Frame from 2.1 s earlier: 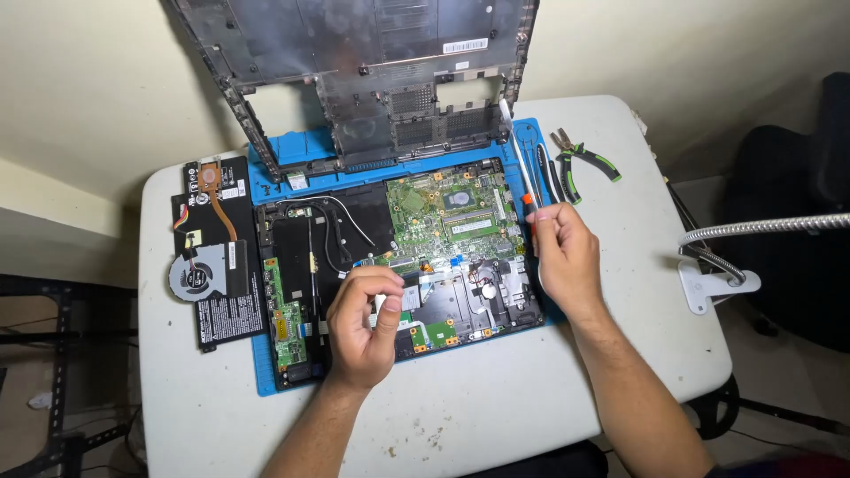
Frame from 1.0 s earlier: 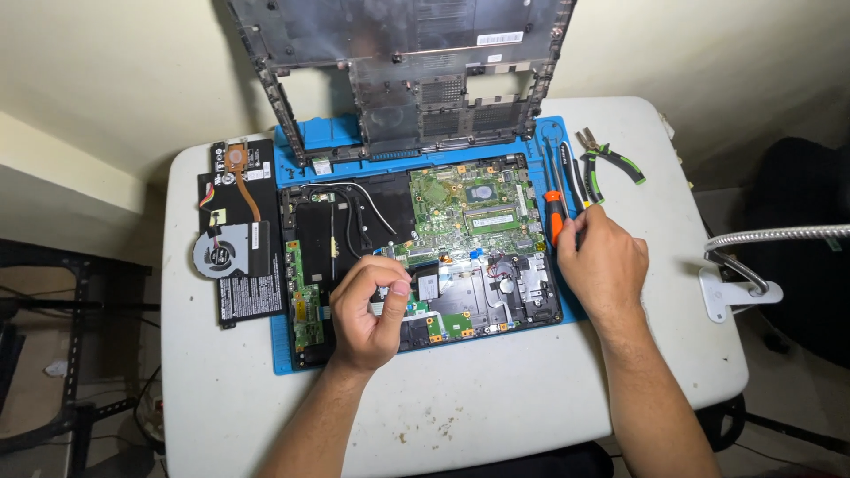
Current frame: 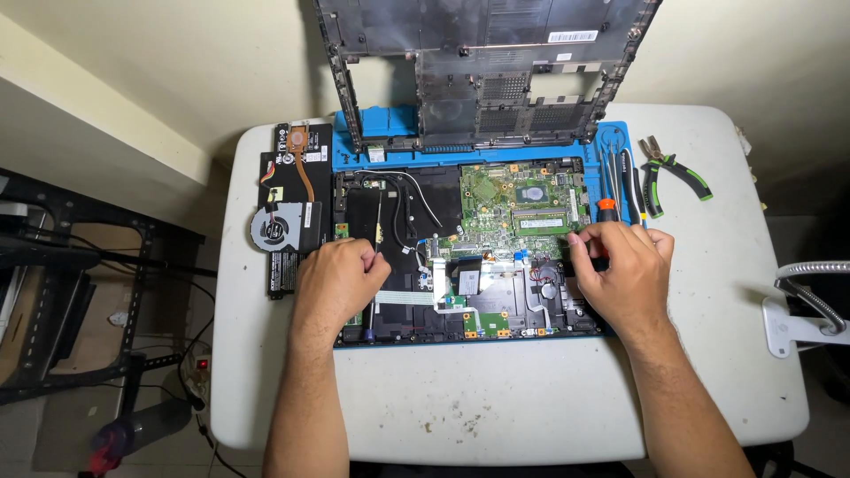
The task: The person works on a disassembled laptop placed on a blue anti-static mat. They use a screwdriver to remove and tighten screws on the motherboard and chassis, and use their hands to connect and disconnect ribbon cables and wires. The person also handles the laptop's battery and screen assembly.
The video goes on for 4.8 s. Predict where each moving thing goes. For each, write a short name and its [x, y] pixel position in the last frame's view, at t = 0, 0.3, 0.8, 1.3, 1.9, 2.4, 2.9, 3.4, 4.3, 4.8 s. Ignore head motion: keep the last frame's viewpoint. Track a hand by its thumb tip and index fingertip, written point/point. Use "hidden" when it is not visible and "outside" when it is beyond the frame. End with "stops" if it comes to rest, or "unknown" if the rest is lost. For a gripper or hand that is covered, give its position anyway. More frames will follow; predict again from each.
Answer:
thin screwdriver with blue cap and taped shaft: [377, 250] [371, 244] [392, 211] [474, 316] [475, 299] [477, 350] [481, 349] stops
left hand: [379, 260]/[360, 284] [369, 255]/[355, 284] [387, 250]/[402, 212] [465, 319]/[458, 287] [498, 242]/[501, 194] [512, 276]/[527, 261] [512, 269]/[526, 256] [511, 272]/[525, 257] [511, 271]/[527, 256] [516, 268]/[533, 252]
right hand: [574, 235]/[581, 245] [575, 234]/[583, 244] [584, 231]/[594, 240] [599, 227]/[608, 240] [558, 265]/[564, 262] [553, 264]/[555, 260] [554, 264]/[554, 258] [553, 267]/[552, 260] stops

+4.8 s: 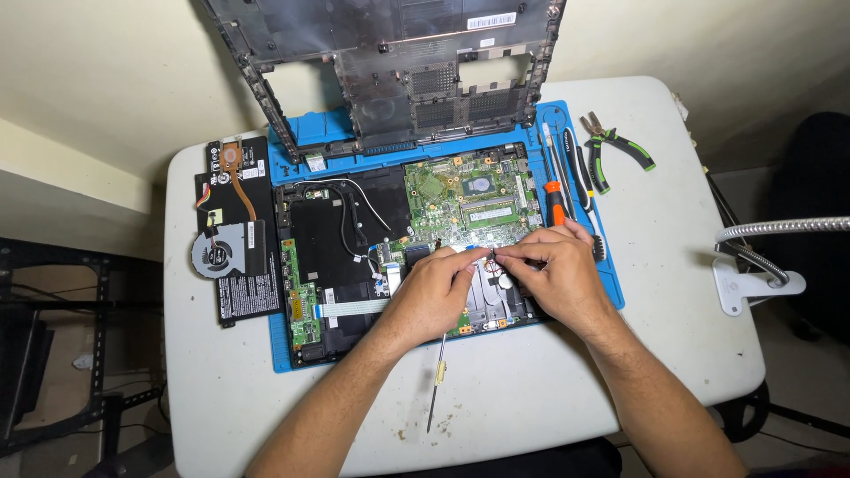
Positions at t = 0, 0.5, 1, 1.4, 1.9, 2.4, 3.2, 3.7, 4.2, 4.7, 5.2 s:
right hand: [505, 258]/[500, 250] [505, 258]/[499, 249] [505, 256]/[498, 249] [505, 257]/[498, 249] [506, 256]/[499, 248] [503, 260]/[497, 252] [505, 259]/[498, 251] [501, 260]/[495, 252] [504, 262]/[496, 253] [502, 260]/[495, 252] [527, 246]/[521, 238]

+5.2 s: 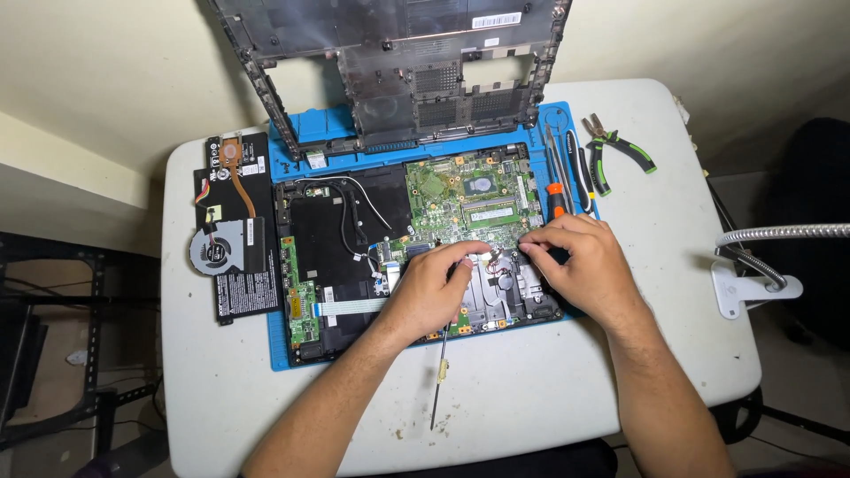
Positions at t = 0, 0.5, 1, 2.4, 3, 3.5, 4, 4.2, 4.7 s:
thin screwdriver with blue cap and taped shaft: [444, 343] [457, 347] [456, 349] [279, 265] [280, 270] [283, 266] [283, 261] [283, 258] [287, 251]
wide ribbon cable with blue tip: [417, 251] [417, 251] [417, 251] [417, 251] [417, 251] [417, 251] [417, 251] [417, 251] [385, 300]
left hand: [461, 266]/[485, 252] [479, 267]/[499, 243] [479, 270]/[498, 246] [225, 211]/[185, 181] [221, 226]/[208, 209] [220, 225]/[215, 206] [216, 225]/[211, 208] [211, 226]/[206, 209] [217, 225]/[201, 206]
right hand: [528, 246]/[522, 238] [518, 258]/[513, 250] [517, 259]/[511, 250] [548, 224]/[541, 210] [565, 229]/[541, 221] [547, 242]/[521, 228] [544, 236]/[522, 226] [527, 238]/[513, 225] [420, 355]/[411, 289]

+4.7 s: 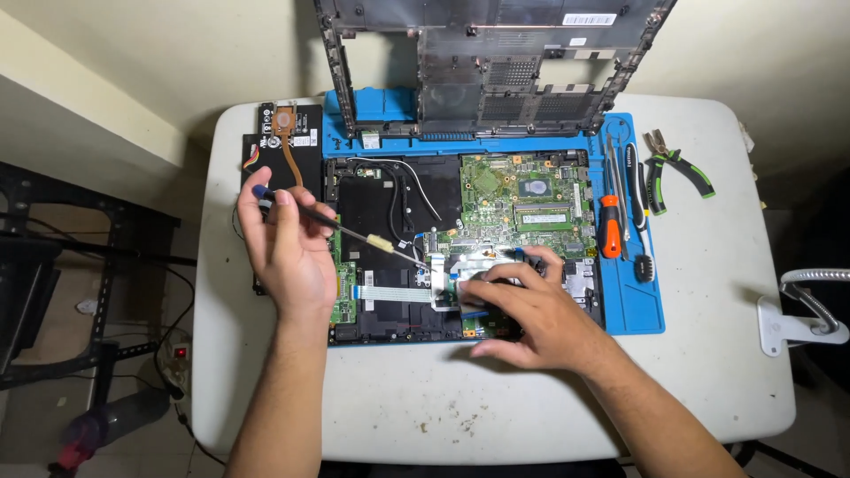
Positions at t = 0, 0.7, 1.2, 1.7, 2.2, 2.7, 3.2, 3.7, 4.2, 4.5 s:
thin screwdriver with blue cap and taped shaft: [343, 230] [417, 216] [421, 217] [451, 214] hidden hidden hidden hidden hidden hidden
wide ribbon cable with blue tip: [473, 295] [476, 311] [477, 312] [479, 316] [479, 320] [478, 323] stops
left hand: [279, 194]/[264, 172] [396, 203]/[382, 168] [401, 204]/[390, 174] [458, 200]/[455, 190] [478, 194]/[466, 209] [472, 205]/[464, 217] [470, 190]/[472, 197] [444, 189]/[459, 199] [438, 190]/[462, 199] [432, 187]/[435, 212]
right hand: [466, 352]/[463, 284] [465, 367]/[469, 328] [466, 366]/[471, 327] [467, 368]/[472, 331] [469, 371]/[475, 336] [467, 372]/[474, 336] [467, 374]/[472, 336] [481, 372]/[472, 338] stops

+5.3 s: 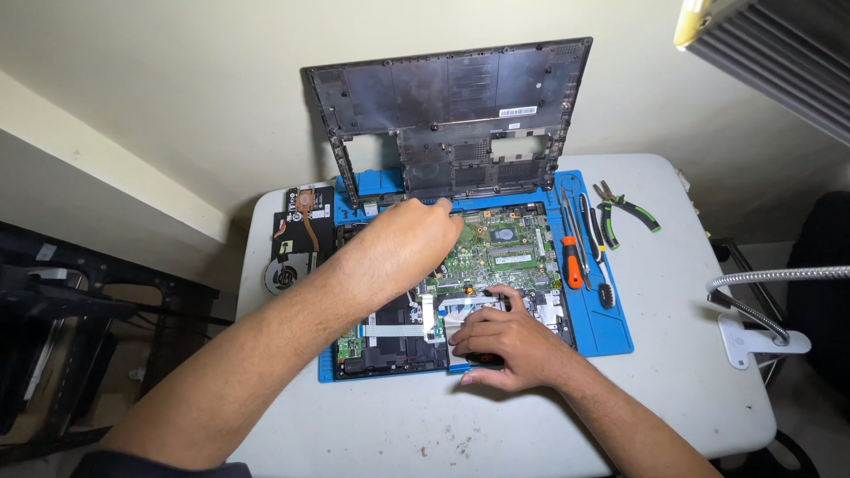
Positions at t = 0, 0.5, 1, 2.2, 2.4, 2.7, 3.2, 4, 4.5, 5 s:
thin screwdriver with blue cap and taped shaft: hidden hidden [389, 278] [433, 340] [435, 340] [435, 343] stops
wide ribbon cable with blue tip: [458, 341] [459, 341] [454, 323] [453, 310] stops
left hand: [413, 240]/[434, 241] [433, 241]/[429, 252] [377, 260]/[365, 281] [421, 342]/[411, 344] [423, 341]/[412, 343] [430, 346]/[417, 348] [430, 347]/[419, 349] [433, 347]/[420, 347] [434, 353]/[423, 353] [434, 352]/[428, 348]
right hand: [460, 382]/[454, 358] [451, 384]/[457, 356] [464, 340]/[464, 335] [473, 338]/[478, 331] [472, 342]/[479, 333] [469, 346]/[475, 334] [471, 348]/[474, 337] [474, 348]/[472, 335] [482, 346]/[472, 339] [484, 353]/[486, 323]

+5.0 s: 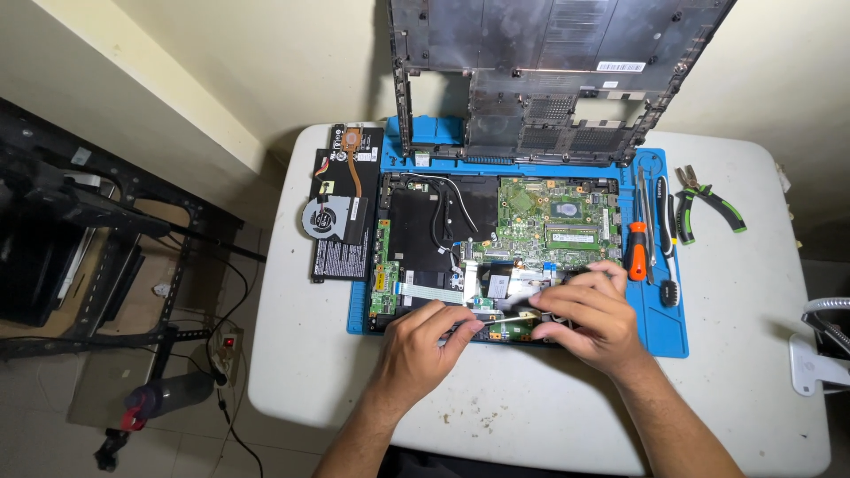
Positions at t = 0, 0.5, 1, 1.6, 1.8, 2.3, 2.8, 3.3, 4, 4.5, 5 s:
thin screwdriver with blue cap and taped shaft: [487, 321] [477, 223] [556, 169] [594, 158] [594, 161] hidden hidden hidden hidden hidden hidden
cleaning brush with black, white and yellow handle: [667, 236] [667, 236] [667, 236] [667, 236] [667, 236] [667, 236] [667, 236] [675, 236] [665, 210] [665, 202] [670, 196]
left hand: [479, 325]/[472, 321] [459, 230]/[447, 221] [551, 169]/[541, 157] [591, 141]/[585, 142] [590, 141]/[581, 143] [633, 141]/[619, 146] [611, 155]/[593, 157] [615, 136]/[608, 143] [604, 137]/[598, 142] [613, 137]/[606, 143] [621, 133]/[614, 140]
right hand: [530, 335]/[538, 304] [601, 256]/[627, 230] [593, 261]/[624, 224] [589, 261]/[626, 223] [589, 262]/[625, 222] [589, 262]/[624, 223] [590, 260]/[623, 224] [663, 266]/[682, 231] [667, 260]/[675, 236] [650, 262]/[658, 235] [653, 253]/[645, 232]

